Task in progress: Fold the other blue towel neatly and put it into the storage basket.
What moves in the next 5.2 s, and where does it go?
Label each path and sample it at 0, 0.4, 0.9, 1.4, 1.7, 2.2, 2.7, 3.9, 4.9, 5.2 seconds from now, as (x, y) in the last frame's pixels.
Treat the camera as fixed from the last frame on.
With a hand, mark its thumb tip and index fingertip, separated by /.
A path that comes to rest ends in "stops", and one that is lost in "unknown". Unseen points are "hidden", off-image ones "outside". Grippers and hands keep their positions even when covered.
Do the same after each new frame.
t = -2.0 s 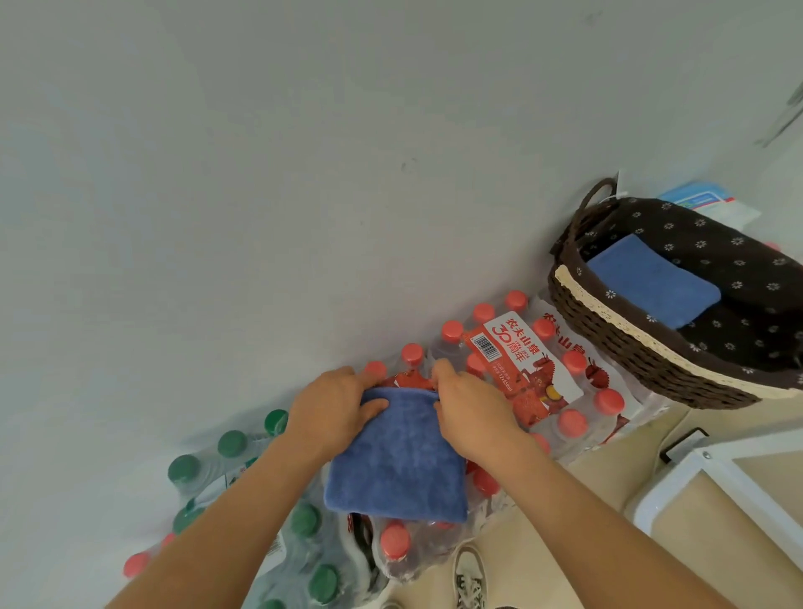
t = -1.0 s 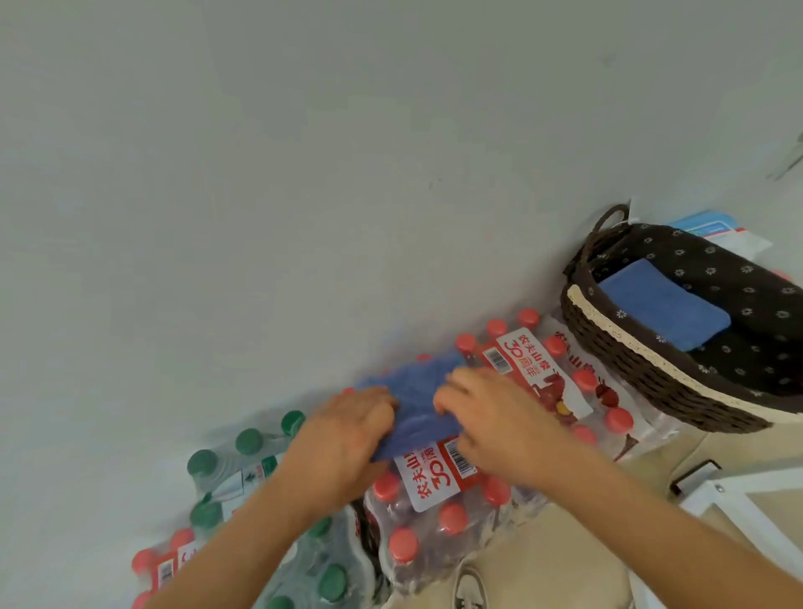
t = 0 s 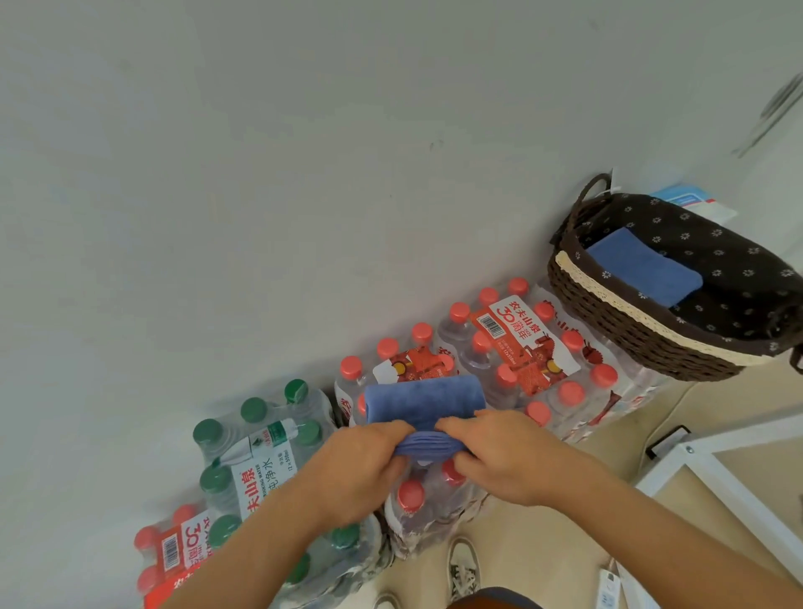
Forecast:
blue towel: (424, 412) (430, 409) (428, 402) (436, 405) (449, 364) (482, 431) (686, 405) (735, 246) (655, 265) (659, 268)
blue towel: (642, 267) (642, 267) (642, 267) (642, 267) (642, 267) (642, 267) (642, 267) (647, 239) (619, 241) (620, 239)
left hand: (409, 448)/(420, 443) (402, 385)/(396, 384) (399, 384)/(385, 383) (408, 394)/(397, 374) (449, 365)/(421, 321) (447, 338)/(418, 364) (688, 339)/(659, 322) (612, 241)/(626, 220) (613, 252)/(612, 220) (632, 270)/(609, 250)
right hand: (452, 448)/(448, 442) (455, 394)/(453, 393) (444, 380)/(446, 380) (445, 394)/(433, 374) (407, 385)/(410, 361) (476, 453)/(485, 437) (620, 417)/(593, 349) (747, 257)/(752, 233) (643, 292)/(649, 287) (656, 306)/(648, 295)

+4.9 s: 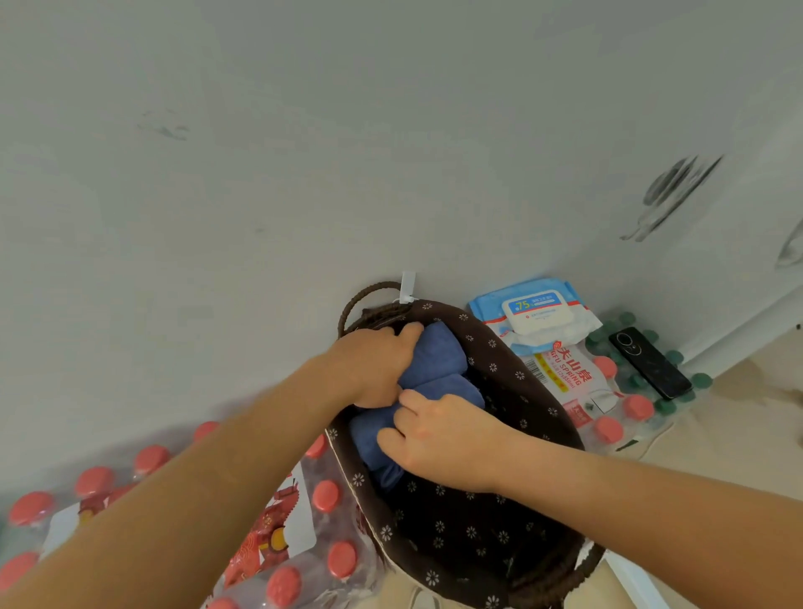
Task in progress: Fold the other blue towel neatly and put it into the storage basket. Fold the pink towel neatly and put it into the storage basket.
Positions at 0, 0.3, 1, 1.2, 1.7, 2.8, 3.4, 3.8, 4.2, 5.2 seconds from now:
blue towel: (408, 424) (421, 425) (432, 434) (434, 431) (434, 437) (405, 440) stops
blue towel: (430, 355) (427, 356) (408, 362) stops
left hand: (402, 378)/(417, 332) (405, 413)/(400, 373) (425, 455)/(412, 391) (412, 447)/(419, 382) (411, 461)/(414, 356) unknown
right hand: (415, 445)/(413, 444) (439, 461)/(425, 448) (439, 410)/(454, 388) (461, 424)/(439, 367) (435, 399)/(431, 356) unknown

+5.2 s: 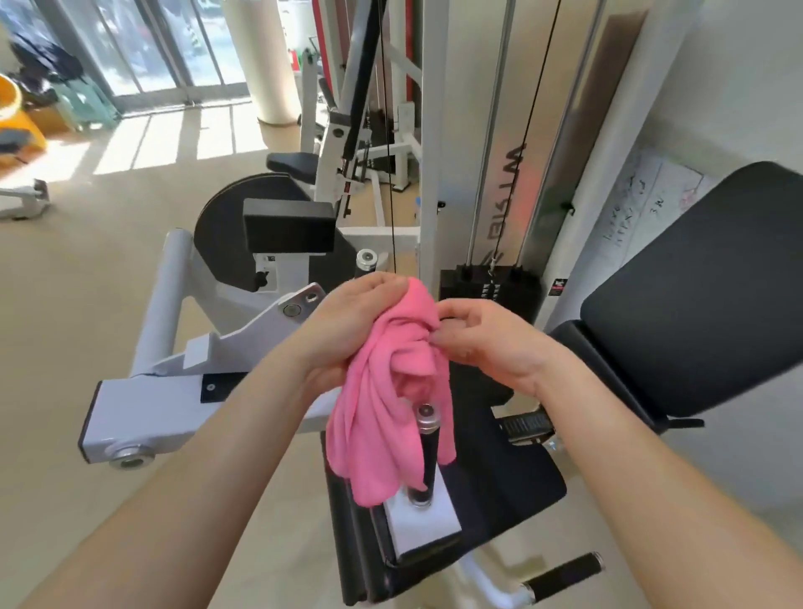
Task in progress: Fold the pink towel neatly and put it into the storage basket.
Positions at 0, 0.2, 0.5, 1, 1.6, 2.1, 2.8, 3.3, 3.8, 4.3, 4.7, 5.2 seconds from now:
pink towel: (391, 383) (435, 363) (599, 447) outside hidden hidden hidden hidden hidden hidden hidden hidden
left hand: (414, 285)/(419, 298) (482, 328)/(473, 268) (667, 370)/(646, 408) unknown
right hand: (423, 338)/(410, 325) (491, 305)/(472, 307) (735, 393)/(683, 393) unknown

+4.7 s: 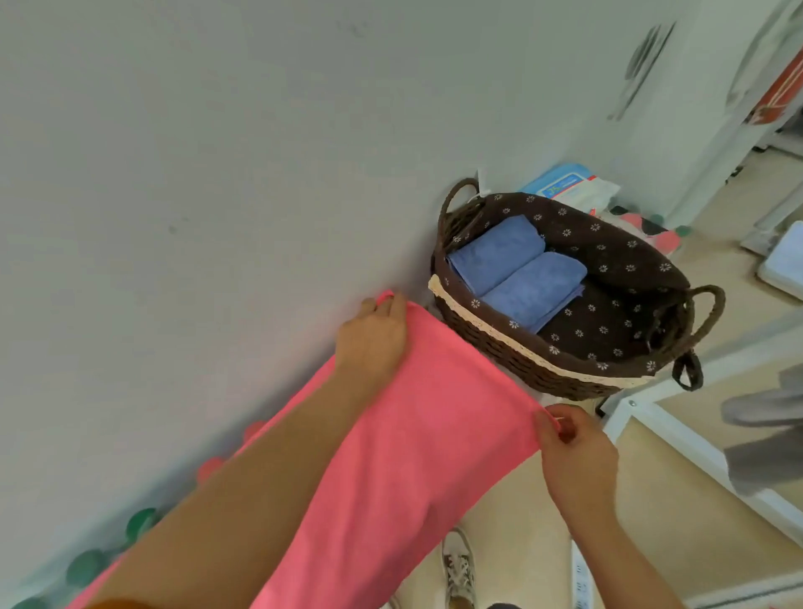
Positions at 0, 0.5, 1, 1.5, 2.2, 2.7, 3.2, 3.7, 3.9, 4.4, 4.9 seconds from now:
pink towel: (358, 502) (325, 510) (325, 510) (309, 527) (251, 560) outside outside outside outside outside (307, 544)
left hand: (392, 325)/(394, 297) (427, 383)/(421, 341) outside/(140, 581) outside outside outside outside outside outside outside (161, 441)/(157, 439)
right hand: (539, 410)/(539, 414) (446, 432)/(458, 391) (323, 488)/(319, 436) (155, 551)/(132, 541) (98, 555)/(101, 526) outside outside outside outside outside outside

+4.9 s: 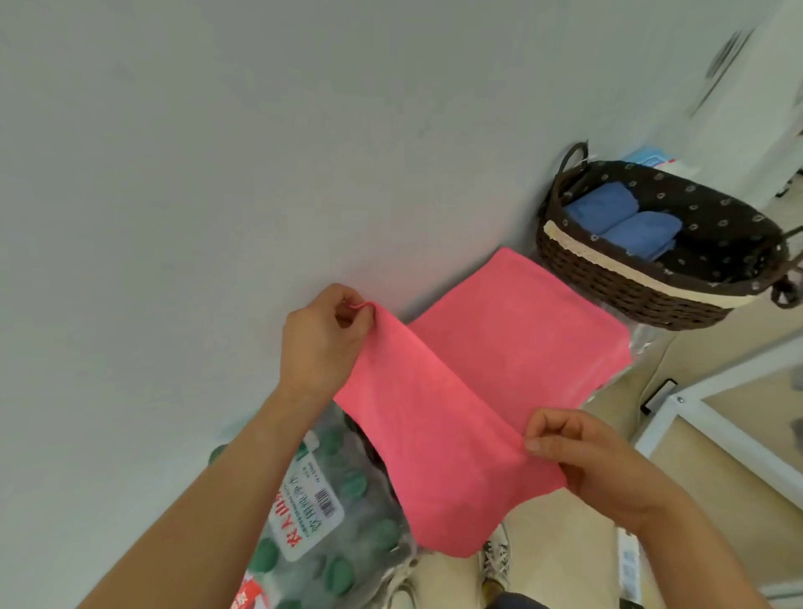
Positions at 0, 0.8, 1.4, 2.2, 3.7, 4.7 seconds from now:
pink towel: (477, 396) (502, 370) (508, 358) (519, 347) (467, 399) (433, 425)
left hand: (367, 307)/(364, 306) (486, 293)/(490, 291) (501, 263)/(512, 251) (502, 237)/(512, 232) (295, 340)/(299, 334) (273, 395)/(276, 396)
right hand: (524, 456)/(530, 457) (521, 263)/(510, 248) (505, 262)/(495, 259) (531, 270)/(532, 270) (587, 336)/(587, 339) (466, 291)/(466, 283)

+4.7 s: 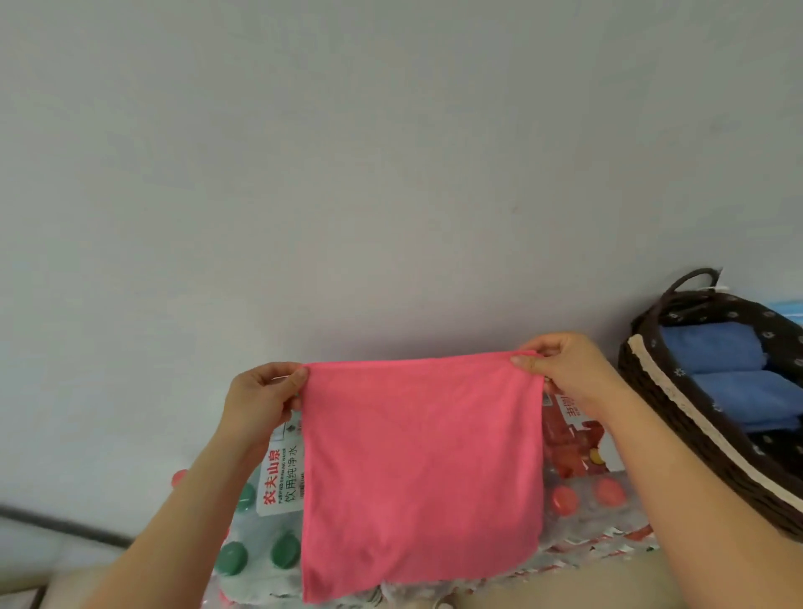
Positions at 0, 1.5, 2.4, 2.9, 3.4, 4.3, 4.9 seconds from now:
pink towel: (422, 471) (446, 404) (520, 496) (516, 452) (502, 436) (502, 435) (441, 479)
left hand: (306, 373)/(308, 375) (322, 303)/(332, 304) (420, 575)/(422, 595) (404, 414)/(407, 425) (397, 398)/(401, 399) (401, 405)/(400, 411) (385, 522)/(407, 509)
right hand: (510, 364)/(513, 357) (580, 289)/(571, 282) (699, 535)/(689, 535) (626, 383)/(618, 382) (580, 370)/(580, 373) (573, 383)/(567, 373) (466, 360)/(449, 347)

